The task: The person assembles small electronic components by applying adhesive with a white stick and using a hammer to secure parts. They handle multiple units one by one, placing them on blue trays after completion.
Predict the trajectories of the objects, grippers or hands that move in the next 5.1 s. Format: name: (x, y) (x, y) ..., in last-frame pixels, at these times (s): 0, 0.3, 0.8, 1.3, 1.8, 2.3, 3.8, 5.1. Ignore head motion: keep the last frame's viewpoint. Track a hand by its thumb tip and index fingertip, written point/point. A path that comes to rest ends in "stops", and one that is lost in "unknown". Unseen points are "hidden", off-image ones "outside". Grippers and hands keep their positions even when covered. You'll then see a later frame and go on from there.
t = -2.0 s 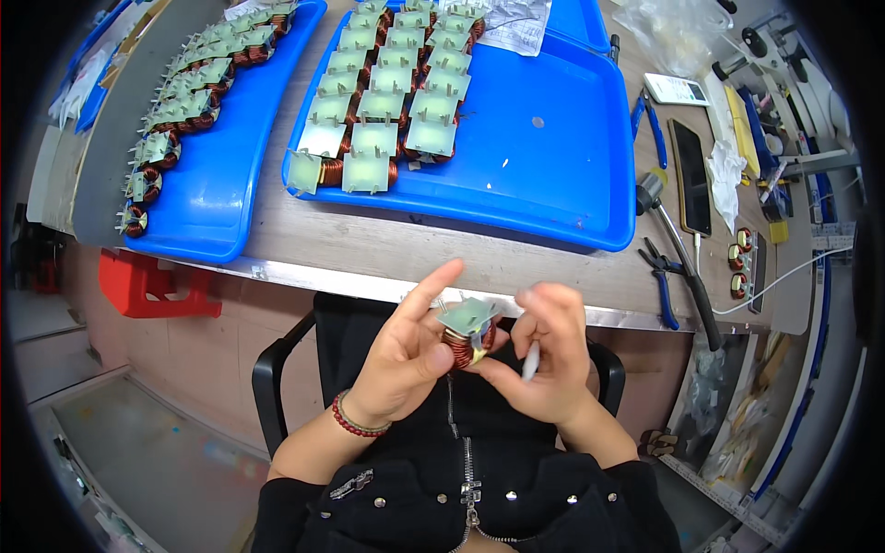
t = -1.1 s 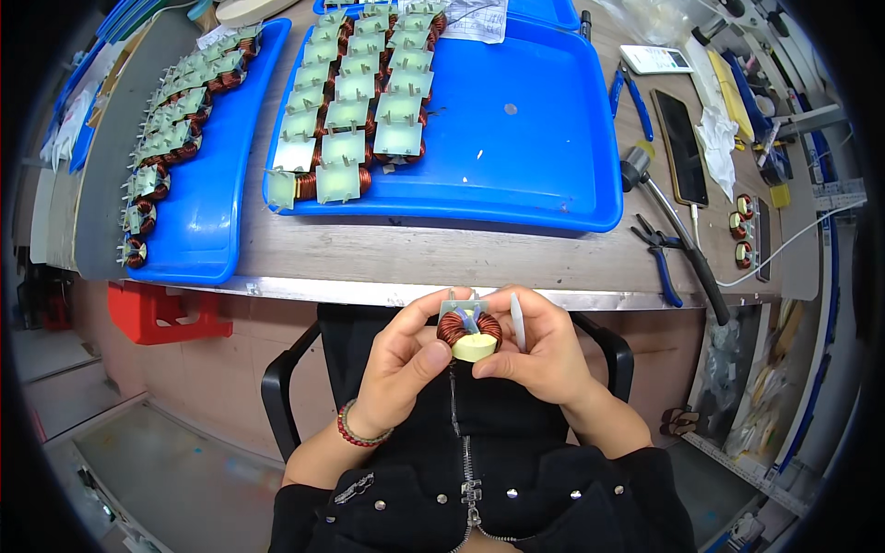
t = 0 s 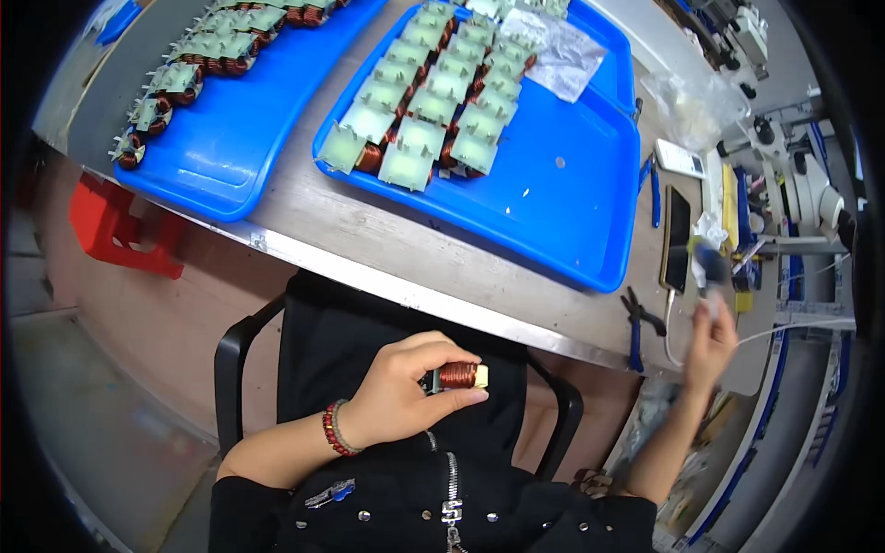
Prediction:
copper coil inductor with green base plate: (456, 376) (462, 383) (464, 398) (424, 368) (409, 358) (400, 356) (415, 342) (448, 311)
white stick: (714, 303) (638, 427) (587, 447) (660, 313) (765, 343) (799, 276) (624, 315) (699, 335)
mallet hammer with yellow tip and black handle: (711, 293) (623, 405) (574, 411) (673, 312) (717, 337) (717, 337) (717, 337) (699, 312)
left hand: (477, 396)/(474, 363) (471, 394)/(478, 365) (459, 399)/(476, 377) (443, 383)/(439, 357) (417, 372)/(411, 349) (421, 373)/(412, 354) (424, 356)/(422, 341) (416, 269)/(467, 303)
right hand: (701, 305)/(705, 292) (621, 423)/(617, 414) (571, 433)/(576, 411) (658, 312)/(665, 297) (831, 334)/(838, 278) (809, 222)/(727, 140) (591, 307)/(544, 318) (687, 314)/(679, 312)

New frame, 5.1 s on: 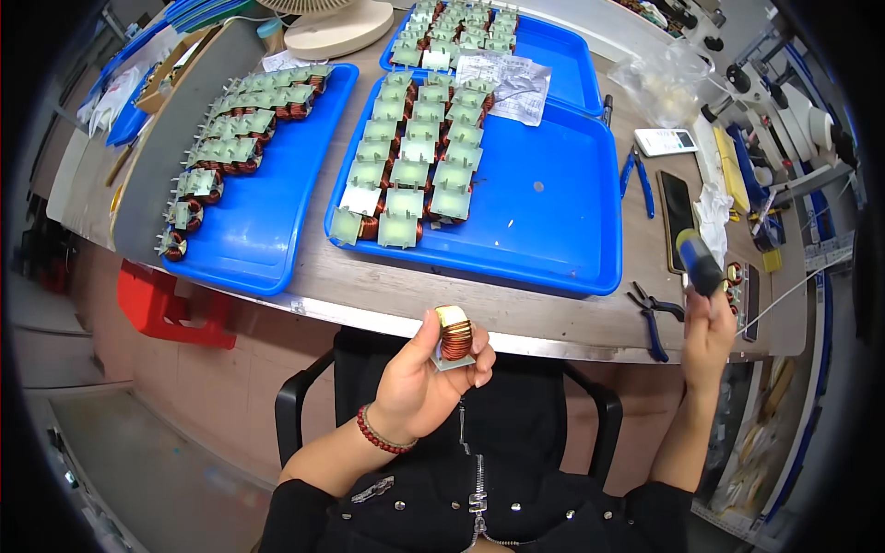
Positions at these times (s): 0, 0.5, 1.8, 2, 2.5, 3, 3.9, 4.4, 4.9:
copper coil inductor with green base plate: (454, 337) (468, 354) (507, 374) (509, 367) (504, 345) (563, 165) (580, 225) (554, 248) (509, 218)
white stick: (712, 312) (664, 387) (566, 368) (573, 364) (563, 351) (609, 186) (625, 251) (602, 230) (628, 247)
mallet hammer with yellow tip and black handle: (705, 290) (637, 359) (671, 312) stops
left hand: (423, 308)/(467, 329) (447, 318)/(471, 361) (496, 377)/(528, 365) (486, 351)/(496, 307) (484, 371)/(476, 302) (462, 305)/(455, 280) (474, 306)/(478, 286) (561, 266)/(567, 223) (530, 238)/(516, 193)
right hand: (695, 295)/(689, 295) (593, 380)/(574, 378) (511, 424)/(509, 322) (499, 408)/(504, 326) (506, 387)/(509, 310) (566, 204)/(557, 142) (556, 258)/(582, 187) (585, 252)/(532, 237) (578, 245)/(583, 191)

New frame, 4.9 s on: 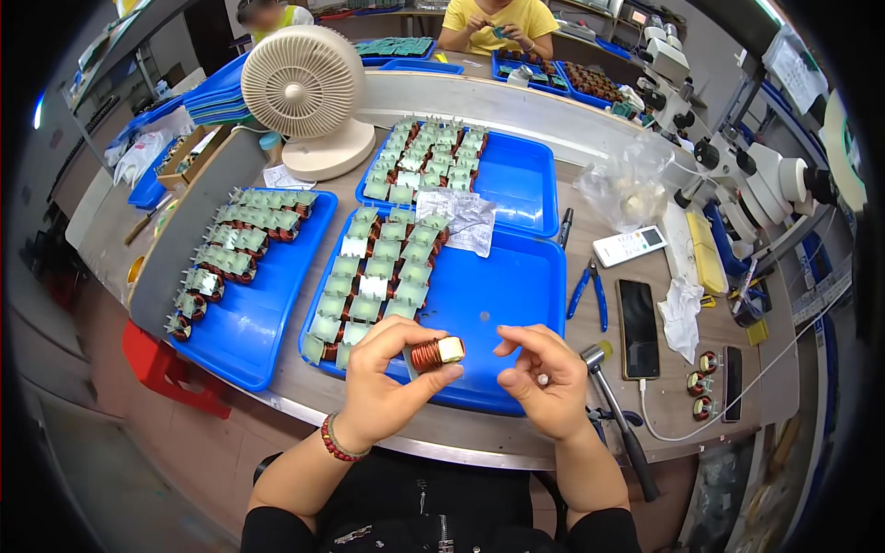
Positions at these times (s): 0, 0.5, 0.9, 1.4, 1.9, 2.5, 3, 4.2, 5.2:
copper coil inductor with green base plate: (433, 355) (407, 346) (406, 358) (412, 376) (408, 392) (431, 375) (436, 385) (431, 368) (485, 340)
white stick: (542, 377) (616, 365) (606, 380) (588, 442) (547, 410) (609, 492) (633, 445) (610, 382) (539, 377)
mallet hammer with yellow tip and black handle: (622, 419) (618, 396) (621, 401) (557, 409) (527, 387) (595, 458) (619, 416) (623, 397) (630, 410)
left hand: (453, 371)/(439, 335) (382, 334)/(417, 334) (372, 338)/(417, 348) (383, 346)/(427, 371) (380, 353)/(429, 384) (440, 383)/(432, 356) (452, 394)/(442, 371) (430, 375)/(446, 360) (482, 361)/(470, 300)
right hand: (493, 378)/(500, 331) (599, 368)/(613, 355) (609, 391)/(616, 384) (547, 442)/(544, 433) (528, 410)/(523, 417) (573, 462)/(572, 432) (608, 438)/(612, 415) (588, 384)/(607, 347) (485, 358)/(502, 322)

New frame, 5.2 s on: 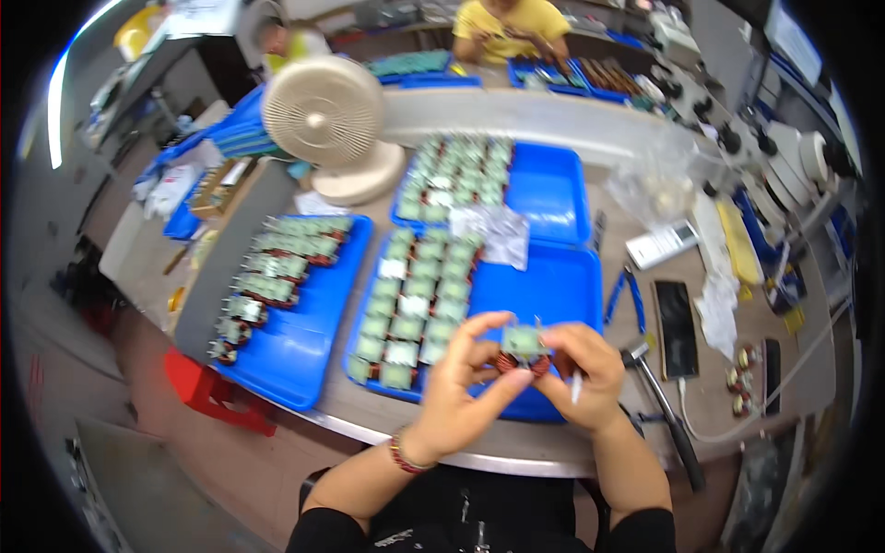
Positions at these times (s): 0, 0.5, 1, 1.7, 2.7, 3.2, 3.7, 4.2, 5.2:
copper coil inductor with green base plate: (523, 354) (514, 362) (537, 363) (512, 371) (498, 373) (504, 371) (514, 367) (525, 350) (529, 365)
white stick: (577, 387) (560, 385) (589, 383) (568, 387) (553, 402) (564, 372) (568, 357) (600, 303) (568, 360)
left hand: (521, 375)/(506, 316) (511, 383)/(507, 334) (514, 394)/(519, 334) (493, 396)/(494, 346) (460, 368)/(488, 312) (481, 376)/(495, 330) (519, 403)/(511, 332) (526, 376)/(524, 331) (530, 377)/(533, 343)
right hand: (524, 371)/(538, 336) (512, 379)/(525, 347) (527, 379)/(543, 333) (505, 397)/(525, 344) (501, 406)/(519, 340) (510, 404)/(519, 350) (531, 394)/(524, 343) (570, 318)/(568, 294) (545, 366)/(555, 363)

